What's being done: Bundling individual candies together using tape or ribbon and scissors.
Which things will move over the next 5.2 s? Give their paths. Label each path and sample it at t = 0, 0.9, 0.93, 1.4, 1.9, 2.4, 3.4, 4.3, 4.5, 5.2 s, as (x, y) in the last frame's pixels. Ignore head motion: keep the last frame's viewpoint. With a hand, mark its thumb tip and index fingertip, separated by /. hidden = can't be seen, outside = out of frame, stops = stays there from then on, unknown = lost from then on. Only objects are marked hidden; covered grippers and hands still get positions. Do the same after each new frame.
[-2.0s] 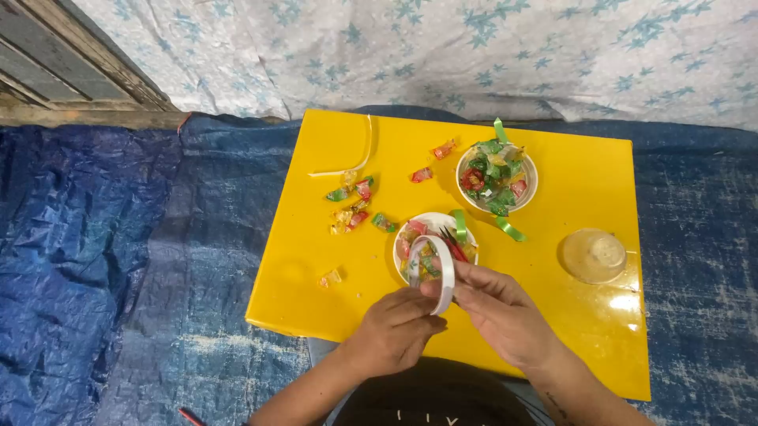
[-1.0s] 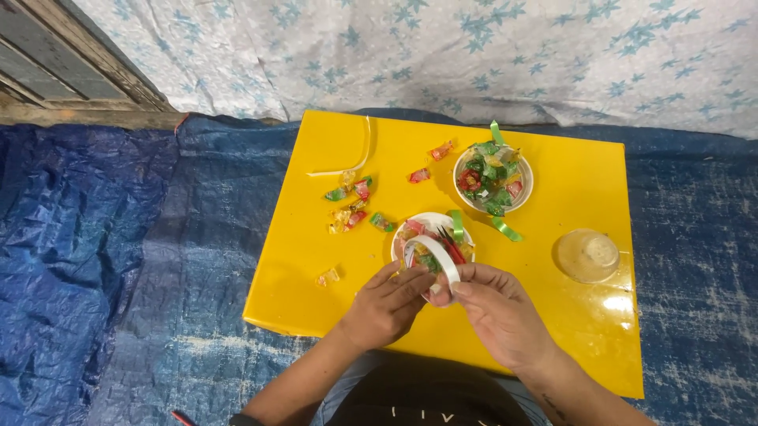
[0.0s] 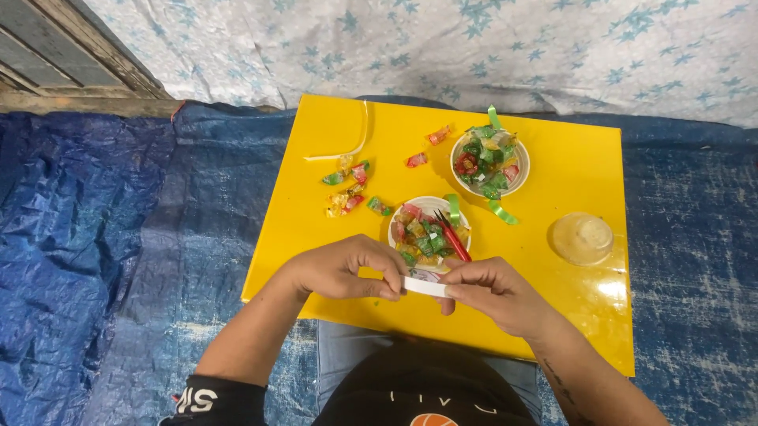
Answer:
white tape roll: (426, 284) (450, 234) (451, 232) (462, 228) (467, 235) (466, 204) (455, 193) (458, 203) (456, 204) (460, 212)
left hand: (396, 298)/(403, 300) (404, 318)/(415, 319) (423, 340)/(431, 337) (470, 349)/(463, 352) (445, 249)/(449, 253) (458, 238)/(464, 241) (469, 238)/(469, 238) (471, 254)/(474, 241) (470, 257)/(473, 245) (473, 260)/(471, 260)
right hand: (446, 290)/(434, 302) (475, 252)/(464, 255) (477, 251)/(465, 253) (486, 240)/(475, 250) (485, 240)/(468, 225) (493, 208)/(499, 186) (466, 218)/(454, 203) (471, 233)/(459, 209) (472, 233)/(458, 212) (494, 224)/(462, 226)

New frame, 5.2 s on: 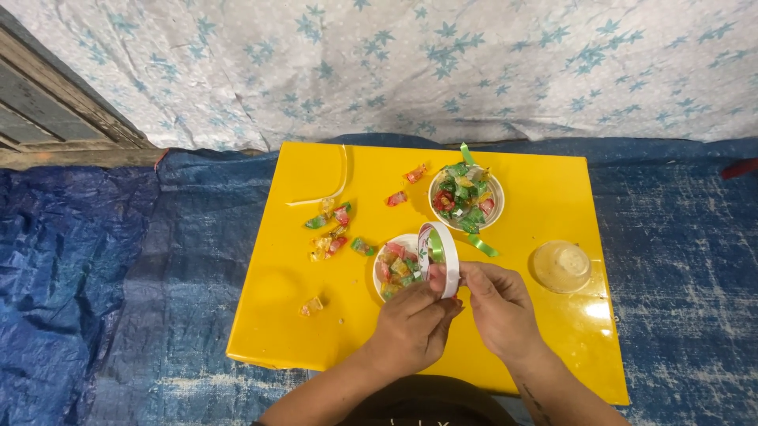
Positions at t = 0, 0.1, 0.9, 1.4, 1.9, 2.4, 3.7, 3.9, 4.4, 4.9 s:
white tape roll: (438, 259) (438, 259) (434, 262) (454, 274) (440, 264) (424, 278) (417, 259) (419, 258) stops
red-handled thread snips: (435, 279) (435, 279) (435, 279) (435, 279) (435, 279) (435, 279) (467, 285) (433, 290) (420, 300) (422, 303)
red wrapped candy: hidden hidden hidden hidden (419, 311) (398, 302) (386, 286) (392, 286) (398, 290) (405, 296)
left hand: (455, 306)/(453, 306) (456, 309)/(454, 303) (453, 313)/(450, 307) (420, 306)/(423, 307) (416, 298)/(421, 306) (397, 286)/(402, 292) (377, 275)/(384, 284) (383, 277)/(389, 287) (389, 280)/(394, 288) (401, 290)/(404, 295)
right hand: (471, 271)/(441, 273) (463, 283)/(442, 275) (476, 274)/(465, 264) (471, 273)/(464, 263) (440, 277)/(439, 259) (453, 262)/(450, 252) (473, 271)/(463, 266) (438, 285)/(416, 288) (427, 288)/(412, 304) (427, 287)/(414, 304)

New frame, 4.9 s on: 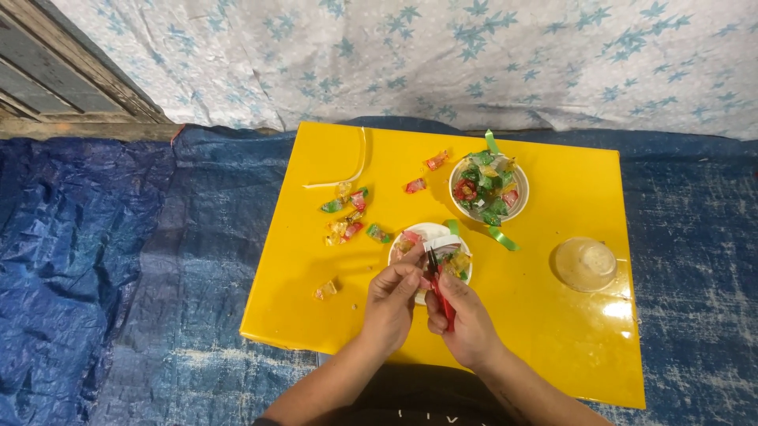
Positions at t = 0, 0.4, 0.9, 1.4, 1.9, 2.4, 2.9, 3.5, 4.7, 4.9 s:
white tape roll: (443, 247) (445, 249) (447, 251) (451, 257) (437, 259) (425, 271) (426, 277) (424, 276) (429, 293) (433, 288)
red-handled thread snips: (441, 291) (442, 293) (442, 294) (444, 298) (441, 308) (469, 278) (465, 284) stops
red wrapped candy: (423, 283) (424, 285) (426, 287) (423, 286) (408, 278) (408, 274) (413, 278) (413, 279) (424, 293) (425, 294)
left hand: (418, 276)/(421, 281) (416, 278)/(421, 285) (420, 279)/(425, 284) (415, 279)/(421, 285) (400, 268)/(405, 281) (402, 262)/(405, 268) (407, 262)/(409, 268) (408, 262)/(411, 268) (431, 281)/(433, 286) (430, 283)/(432, 288)
right hand: (445, 275)/(431, 291) (442, 281)/(432, 291) (442, 282)/(435, 294) (442, 286)/(433, 295) (444, 297)/(422, 309) (465, 279)/(455, 254) (453, 284)/(448, 266) (449, 285)/(446, 268) (454, 281)/(448, 268) (455, 282)/(450, 269)

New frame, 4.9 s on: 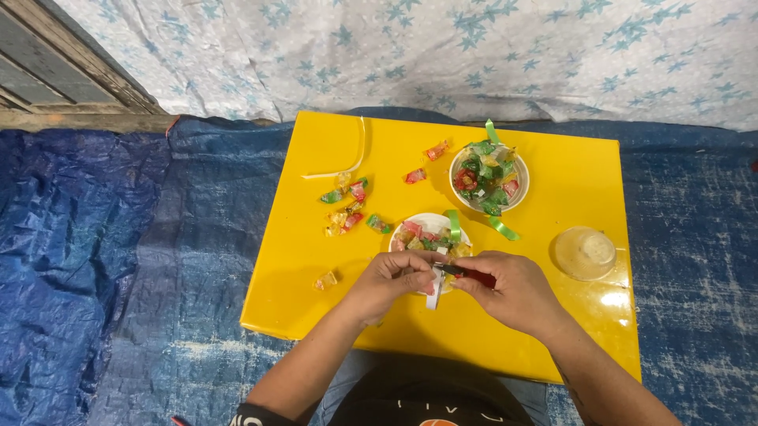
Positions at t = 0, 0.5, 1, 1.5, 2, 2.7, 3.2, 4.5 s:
white tape roll: (436, 282) (437, 290) (437, 291) (439, 292) (427, 268) (438, 273) (417, 261) (351, 255)
red-handled thread snips: (467, 275) (466, 276) (466, 276) (471, 276) (512, 292) (529, 309) stops
red wrapped candy: (428, 288) (427, 289) (426, 288) (421, 288) (405, 271) (420, 279) (390, 267) (425, 266)
left hand: (433, 277)/(434, 281) (432, 278)/(435, 282) (430, 274)/(433, 277) (422, 274)/(426, 278) (400, 260)/(401, 263) (414, 265)/(420, 268) (386, 250)/(392, 253) (414, 269)/(425, 253)
right hand: (457, 276)/(452, 263) (458, 277)/(451, 265) (459, 279)/(454, 267) (458, 280)/(455, 268) (501, 296)/(514, 276) (443, 254)/(436, 249) (458, 258)/(457, 242) (439, 268)/(448, 227)

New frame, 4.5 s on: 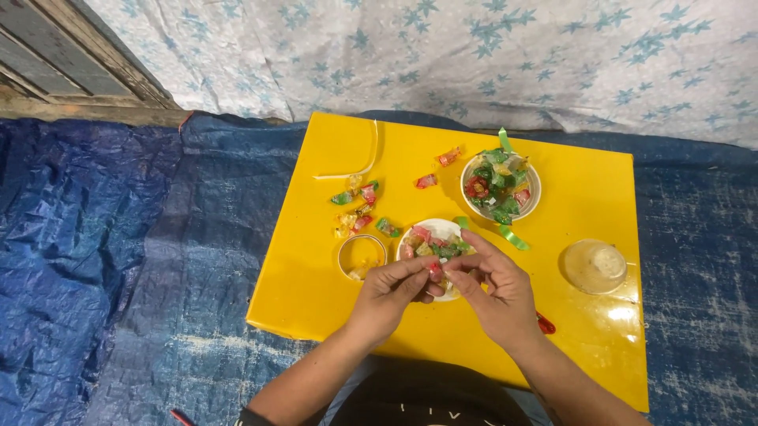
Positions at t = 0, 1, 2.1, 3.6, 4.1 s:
left hand: (425, 275)/(436, 259) (433, 284)/(436, 282) (434, 289)/(443, 283) (441, 284)/(444, 272) (440, 285)/(443, 278)
right hand: (450, 275)/(461, 234) (458, 287)/(492, 219) (449, 287)/(501, 217) (452, 280)/(452, 271) (451, 280)/(451, 273)

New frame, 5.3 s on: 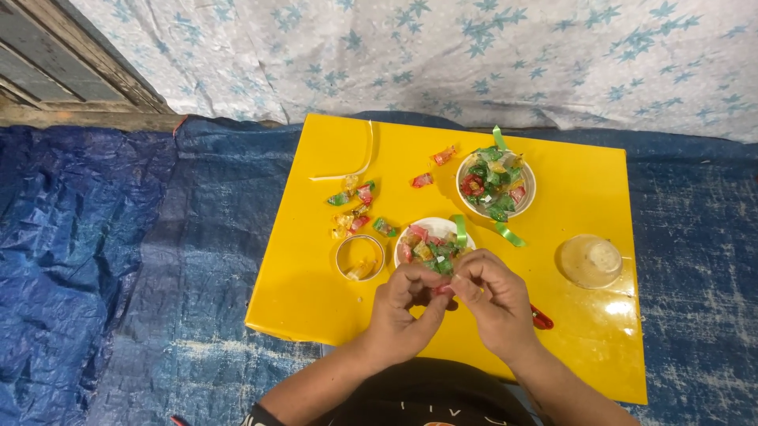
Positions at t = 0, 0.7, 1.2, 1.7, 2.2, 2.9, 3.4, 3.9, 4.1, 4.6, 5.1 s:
red wrapped candy: (444, 290) (442, 284) (456, 290) (446, 290) (438, 291) (426, 283) (438, 282) (441, 284) (444, 285) (443, 285) (451, 277)
left hand: (449, 296)/(439, 283) (444, 292)/(442, 267) (449, 306)/(438, 273) (438, 292)/(443, 273) (448, 305)/(450, 288) (438, 291)/(444, 285) (440, 292)/(452, 256) (448, 291)/(459, 269) (444, 288)/(452, 282) (433, 282)/(440, 283) (435, 281)/(439, 271)
right hand: (455, 280)/(457, 291) (451, 284)/(449, 281) (468, 281)/(472, 293) (461, 283)/(454, 266) (456, 286)/(454, 284) (451, 296)/(445, 288) (463, 287)/(460, 280) (454, 282)/(454, 287) (470, 272)/(461, 280) (439, 297)/(436, 290) (450, 290)/(449, 274)

